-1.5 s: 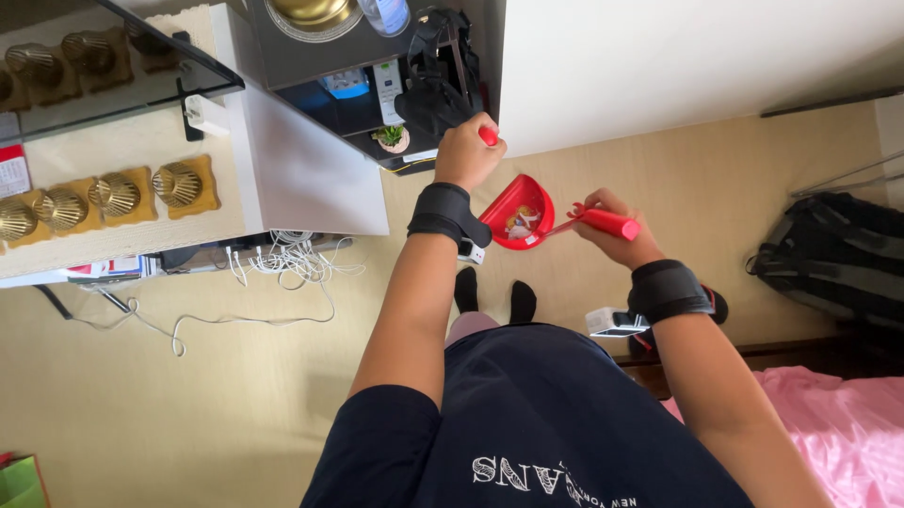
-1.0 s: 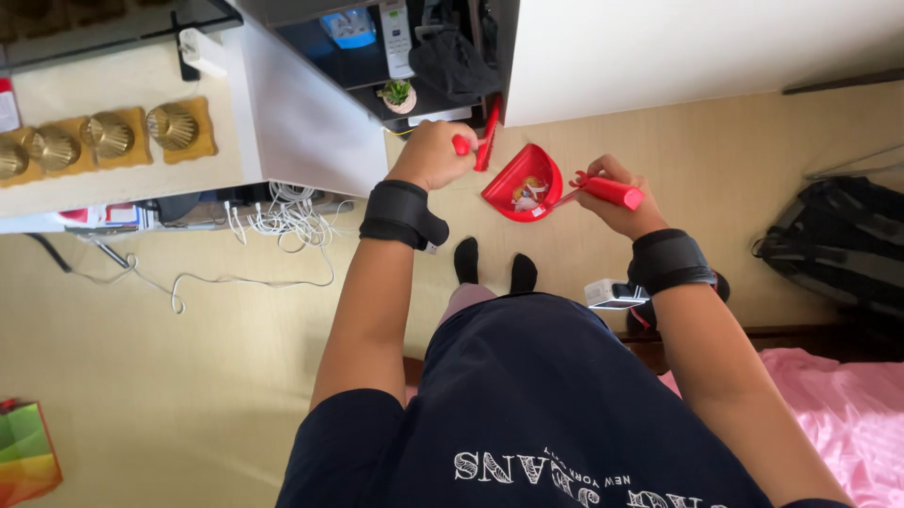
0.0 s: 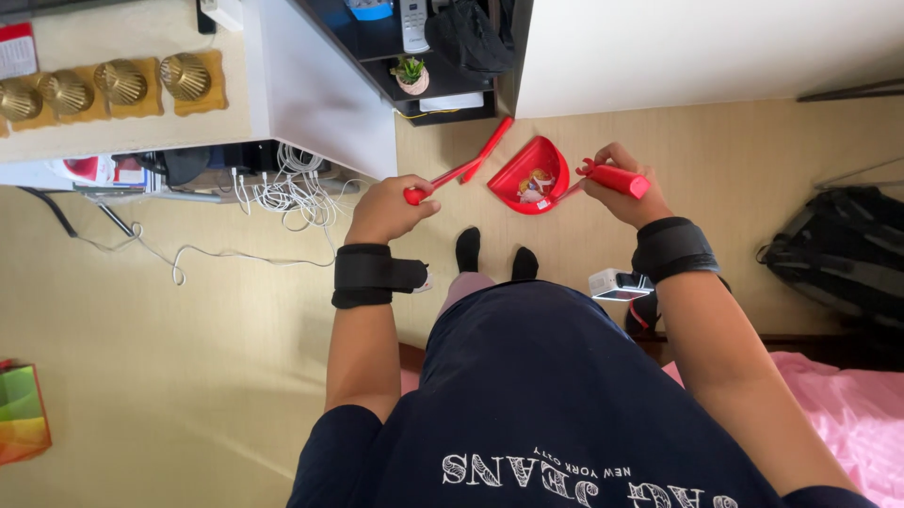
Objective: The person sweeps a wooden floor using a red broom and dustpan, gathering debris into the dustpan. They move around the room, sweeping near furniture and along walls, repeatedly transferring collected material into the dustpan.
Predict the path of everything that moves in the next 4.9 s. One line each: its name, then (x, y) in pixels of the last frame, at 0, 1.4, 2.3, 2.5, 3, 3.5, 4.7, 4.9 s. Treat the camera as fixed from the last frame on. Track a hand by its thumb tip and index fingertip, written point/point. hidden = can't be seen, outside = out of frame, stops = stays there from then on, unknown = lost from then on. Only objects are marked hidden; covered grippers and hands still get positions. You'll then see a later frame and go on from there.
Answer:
red broom: (460, 171) (472, 155) (460, 196) (416, 198) (321, 216) (274, 144) (302, 100) (284, 116)
red long-handled dustpan: (537, 179) (541, 170) (532, 182) (518, 187) (427, 209) (363, 206) (359, 188) (357, 189)
left hand: (437, 203)/(427, 191) (414, 212)/(410, 204) (395, 235)/(395, 228) (356, 250)/(356, 248) (317, 223)/(313, 230) (290, 155)/(285, 159) (314, 97)/(297, 88) (299, 113)/(282, 106)
right hand: (583, 185)/(599, 166) (581, 175)/(599, 155) (580, 165)/(597, 147) (562, 160)/(578, 140) (454, 183)/(468, 161) (412, 192)/(429, 173) (386, 205)/(400, 184) (385, 203)/(399, 182)

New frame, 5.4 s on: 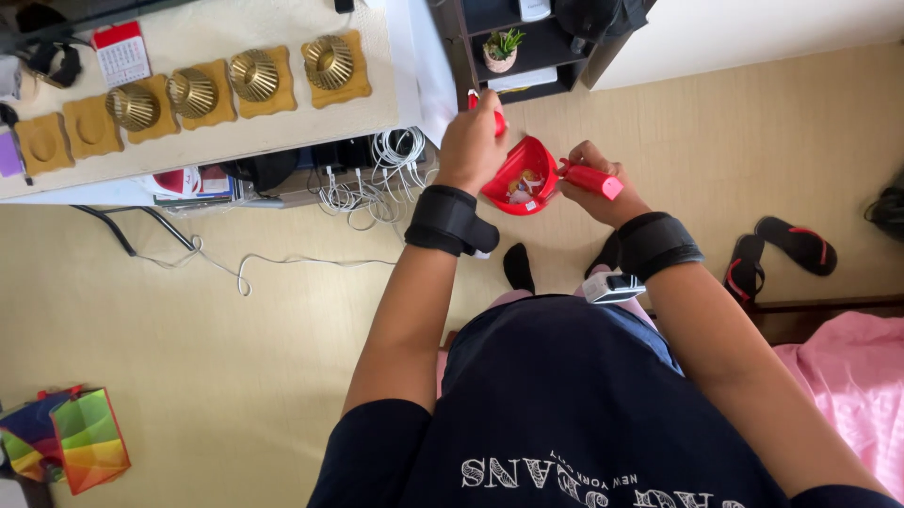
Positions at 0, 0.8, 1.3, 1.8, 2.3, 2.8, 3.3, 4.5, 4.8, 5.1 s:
red broom: (496, 121) (511, 148) (512, 154) (471, 170) (462, 96) (478, 110) (487, 158) (580, 157) (589, 145) (637, 140)
red long-handled dustpan: (525, 179) (537, 191) (536, 194) (528, 195) (531, 181) (531, 181) (573, 182) (902, 81) outside outside
left hand: (505, 122)/(494, 113) (507, 172)/(507, 158) (513, 187)/(506, 178) (467, 141)/(450, 140) (463, 77)/(450, 75) (482, 115)/(468, 109) (464, 199)/(462, 194) (560, 229)/(548, 236) (577, 215)/(564, 218) (656, 213)/(641, 217)
right hand: (558, 188)/(572, 164) (562, 192)/(575, 168) (562, 192)/(575, 168) (563, 191)/(576, 167) (565, 196)/(578, 173) (563, 192)/(577, 170) (644, 169)/(657, 143) outside outside outside

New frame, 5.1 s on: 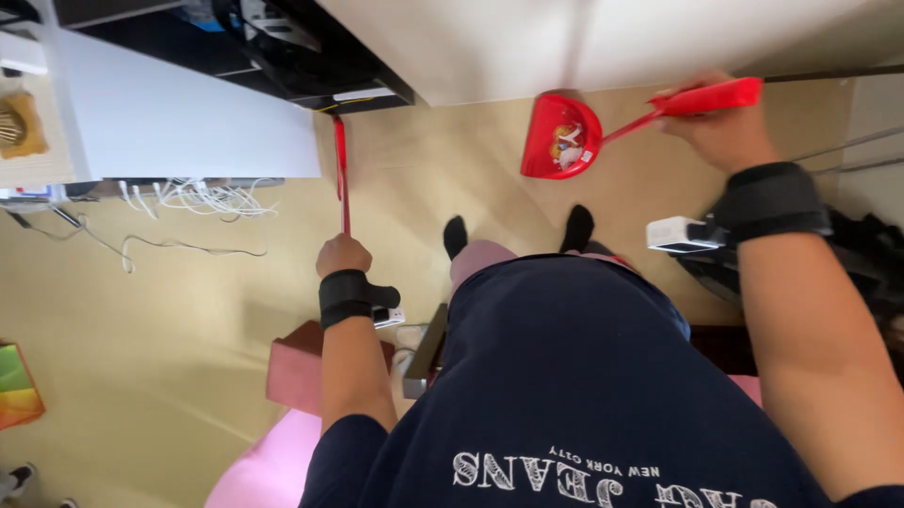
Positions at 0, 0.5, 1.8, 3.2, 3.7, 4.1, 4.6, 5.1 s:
red broom: (343, 181) (491, 187) (537, 188) (503, 165) (593, 114) (752, 120) (864, 121) (844, 134)
red long-handled dustpan: (566, 138) (608, 134) (615, 149) (612, 138) (664, 159) (681, 181) (776, 193) (821, 192)
left hand: (354, 248)/(349, 249) (443, 268)/(438, 265) (460, 242)/(454, 238) (420, 239)/(416, 226) (474, 149)/(476, 136) (634, 130)/(636, 121) (737, 153)/(733, 140) (751, 166)/(743, 159)
right hand: (657, 126)/(674, 102) (683, 116)/(699, 92) (674, 128)/(690, 106) (699, 146)/(715, 124) (730, 202)/(758, 192) (761, 229)/(792, 220) (861, 274)/(880, 260) (870, 287)/(888, 266)

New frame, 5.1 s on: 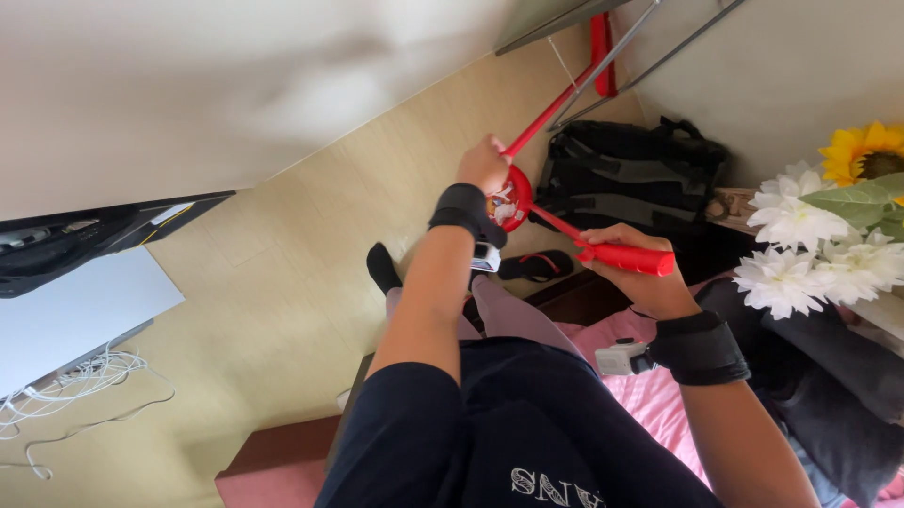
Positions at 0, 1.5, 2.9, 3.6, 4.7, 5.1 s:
red broom: (562, 97) (278, 273) (302, 295) (395, 244) (228, 308) (145, 361)
red long-handled dustpan: (514, 199) (394, 275) (422, 248) (422, 300) (382, 279) (376, 255)
left hand: (508, 156)/(502, 151) (196, 359)/(188, 344) (205, 335)/(200, 324) (331, 263)/(326, 256) (133, 397)/(121, 390) (91, 418)/(73, 430)
right hand: (586, 266)/(590, 243) (534, 303)/(555, 298) (563, 314)/(588, 311) (526, 318)/(550, 317) (473, 267)/(491, 257) (467, 215)/(469, 203)

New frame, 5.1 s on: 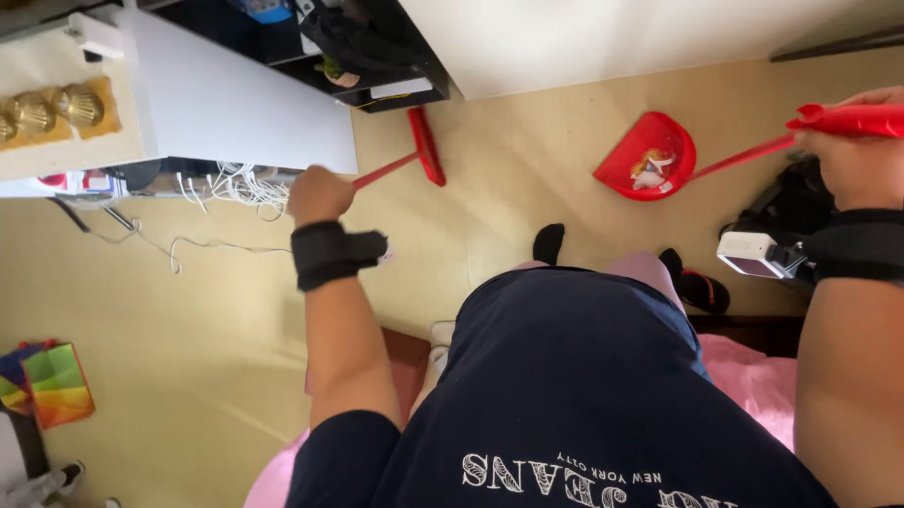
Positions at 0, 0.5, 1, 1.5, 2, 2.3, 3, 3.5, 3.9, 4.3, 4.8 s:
red broom: (404, 161) (425, 119) (508, 119) (720, 100) (726, 83) (775, 122) (755, 120) (794, 92) (727, 114) (677, 154) (423, 215)
red long-handled dustpan: (651, 159) (707, 131) (787, 100) (813, 97) (820, 94) (823, 98) (831, 112) (823, 119) (813, 122) (798, 128) (704, 134)
left hand: (347, 184)/(326, 188) (431, 135)/(419, 137) (538, 167)/(529, 168) (694, 161)/(684, 165) (691, 138)/(683, 150) (695, 176)/(689, 178) (698, 174)/(692, 180) (702, 155)/(698, 159) (680, 170)/(672, 177) (561, 198)/(556, 195) (390, 291)/(382, 284)
right hand: (806, 142)/(824, 127) (856, 89)/(901, 61) (900, 45)/outside (889, 44)/outside outside outside outside outside outside outside (840, 112)/(887, 82)

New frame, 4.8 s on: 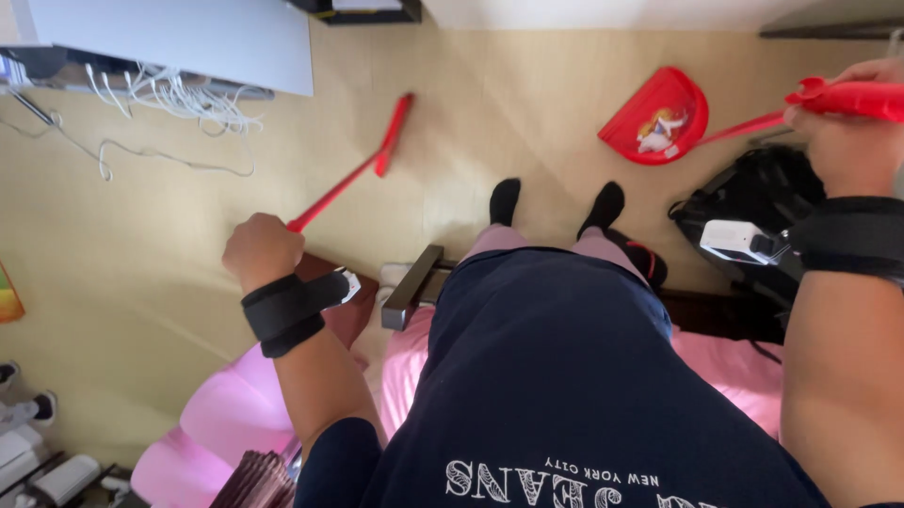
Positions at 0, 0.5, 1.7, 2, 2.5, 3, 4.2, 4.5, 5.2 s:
red broom: (362, 168) (295, 164) (295, 205) (392, 141) (415, 97) (449, 121) (350, 117) (364, 118) (254, 85)
red long-handled dustpan: (661, 120) (543, 104) (519, 113) (511, 117) (522, 121) (529, 113) (517, 115) (519, 123) (487, 129)
left hand: (318, 246)/(312, 237) (348, 246)/(346, 248) (326, 183)/(320, 181) (463, 153)/(452, 141) (401, 112)/(397, 102) (517, 183)/(529, 177) (383, 165)/(386, 158) (358, 153)/(355, 145) (250, 93)/(240, 81)
right hand: (791, 120)/(839, 97) (697, 141)/(718, 119) (641, 146)/(666, 118) (630, 144)/(654, 116) (621, 157)/(646, 137) (621, 154)/(643, 128) (631, 145)/(657, 126) (634, 148)/(659, 127) (568, 120)/(580, 99)

